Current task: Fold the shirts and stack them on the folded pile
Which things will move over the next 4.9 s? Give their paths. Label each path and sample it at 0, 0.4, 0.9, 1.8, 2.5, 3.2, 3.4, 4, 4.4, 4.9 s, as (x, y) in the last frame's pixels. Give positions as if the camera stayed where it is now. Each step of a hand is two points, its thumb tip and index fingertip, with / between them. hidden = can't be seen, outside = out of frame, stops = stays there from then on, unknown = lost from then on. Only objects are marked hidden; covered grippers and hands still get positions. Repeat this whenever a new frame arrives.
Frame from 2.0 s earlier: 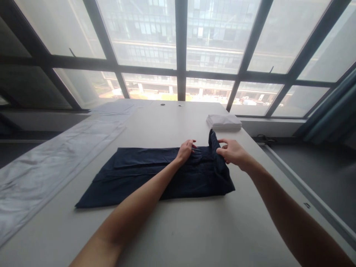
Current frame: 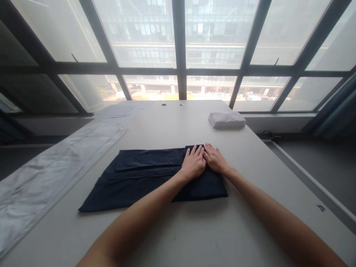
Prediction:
left hand: (205, 159)/(205, 149) (205, 159)/(205, 150) (202, 157)/(204, 149) (210, 160)/(213, 152) (203, 155)/(202, 144) (205, 158)/(207, 146) (204, 157)/(202, 148) (204, 157)/(202, 148) (203, 156)/(203, 148) (203, 155)/(200, 146)
right hand: (203, 152)/(202, 146) (205, 164)/(204, 155) (202, 178)/(204, 162) (199, 190)/(198, 194) (207, 171)/(207, 160) (220, 157)/(223, 146) (210, 151)/(212, 141) (210, 148)/(211, 142) (206, 164)/(203, 153) (205, 165)/(203, 154)

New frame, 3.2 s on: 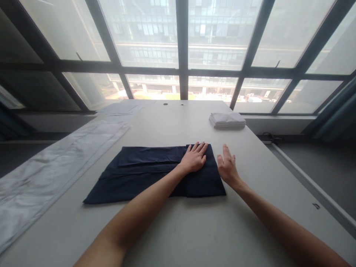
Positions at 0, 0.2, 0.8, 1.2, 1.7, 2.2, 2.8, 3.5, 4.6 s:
navy blue shirt: (161, 169) (161, 169) (161, 169) (161, 169) (161, 169) (161, 169) (161, 169) (167, 176) (168, 175)
left hand: (206, 156)/(208, 145) (204, 155)/(203, 146) (204, 155)/(203, 146) (204, 154)/(203, 147) (203, 153)/(201, 144) (203, 152)/(199, 144) (157, 158)/(153, 151) (115, 166)/(107, 173) (121, 156)/(119, 154)
right hand: (220, 155)/(223, 144) (211, 150)/(213, 140) (211, 147)/(212, 141) (206, 162)/(204, 152) (205, 163)/(203, 152) (205, 163)/(203, 152) (205, 163)/(203, 153) stops

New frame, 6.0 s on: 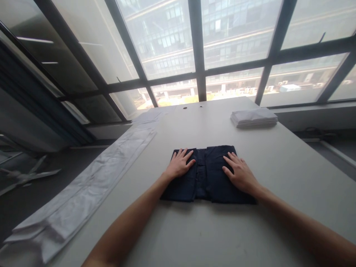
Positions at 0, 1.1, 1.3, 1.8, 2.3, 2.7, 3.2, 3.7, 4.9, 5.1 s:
navy blue shirt: (205, 175) (205, 174) (205, 174) (205, 174) (205, 174) (205, 174) (206, 174) (217, 176) (195, 187) (195, 182)
left hand: (195, 160)/(193, 151) (201, 171)/(201, 157) (201, 171)/(201, 158) (200, 171)/(201, 158) (201, 171)/(201, 158) (201, 171)/(201, 158) (201, 171)/(201, 158) (211, 173)/(208, 160) (181, 146)/(189, 154) (187, 153)/(191, 154)
right hand: (224, 167)/(223, 157) (225, 167)/(223, 156) (214, 183)/(210, 163) (209, 189)/(206, 169) (247, 156)/(243, 154) (242, 160)/(238, 158) (238, 163)/(242, 168) (244, 161)/(243, 159) (179, 168)/(182, 168) (196, 157)/(196, 158)

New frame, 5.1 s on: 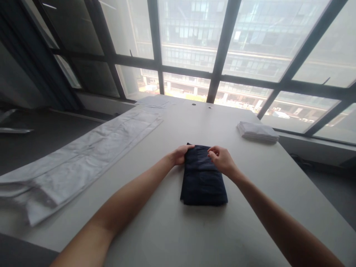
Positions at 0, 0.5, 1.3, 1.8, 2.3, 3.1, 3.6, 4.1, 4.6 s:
navy blue shirt: (202, 176) (201, 174) (220, 172) (222, 170) (222, 171) (220, 172) (219, 170) (226, 170) (231, 168)
left hand: (196, 148)/(200, 150) (198, 143)/(201, 145) (197, 161)/(202, 150) (200, 154)/(205, 154) (216, 152)/(221, 149) (208, 146)/(206, 140) (205, 156)/(192, 151) (210, 151)/(206, 152) (212, 147)/(212, 144)
right hand: (208, 153)/(206, 154) (209, 166)/(208, 157) (240, 194)/(226, 185) (232, 191)/(227, 191) (228, 164)/(227, 155) (244, 177)/(247, 168) (251, 195)/(246, 196) (251, 189)/(244, 187) (250, 188)/(243, 183)

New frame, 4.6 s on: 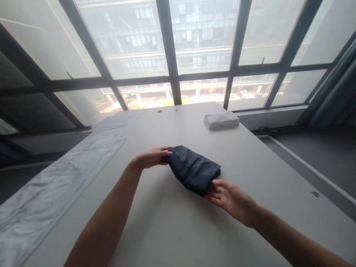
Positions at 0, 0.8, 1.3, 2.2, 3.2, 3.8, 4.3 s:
navy blue shirt: (194, 170) (213, 148) (226, 100) (220, 115) (222, 117) stops
left hand: (174, 154)/(177, 150) (188, 140)/(191, 141) (209, 97)/(209, 97) (210, 115)/(207, 111) (186, 157)/(187, 152) (185, 163)/(187, 157) (185, 164)/(188, 159)
right hand: (213, 183)/(208, 180) (243, 143)/(248, 141) (246, 94)/(244, 91) (235, 111)/(235, 108) (207, 150)/(204, 146) (200, 158)/(199, 152) (201, 159)/(200, 153)

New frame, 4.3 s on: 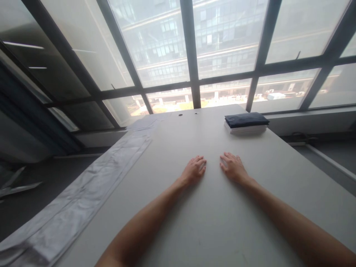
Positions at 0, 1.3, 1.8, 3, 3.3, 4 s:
white shirt: (97, 187) (98, 178) (159, 189) (193, 178) (189, 179) (187, 179)
left hand: (205, 167)/(207, 162) (103, 157)/(106, 157) (186, 177)/(188, 175) (204, 168)/(203, 158) (198, 167)/(198, 157) (186, 164)/(189, 157)
right hand: (221, 163)/(220, 157) (221, 164)/(220, 158) (221, 164)/(220, 158) (217, 165)/(213, 159) (217, 167)/(212, 163) (187, 170)/(188, 169)

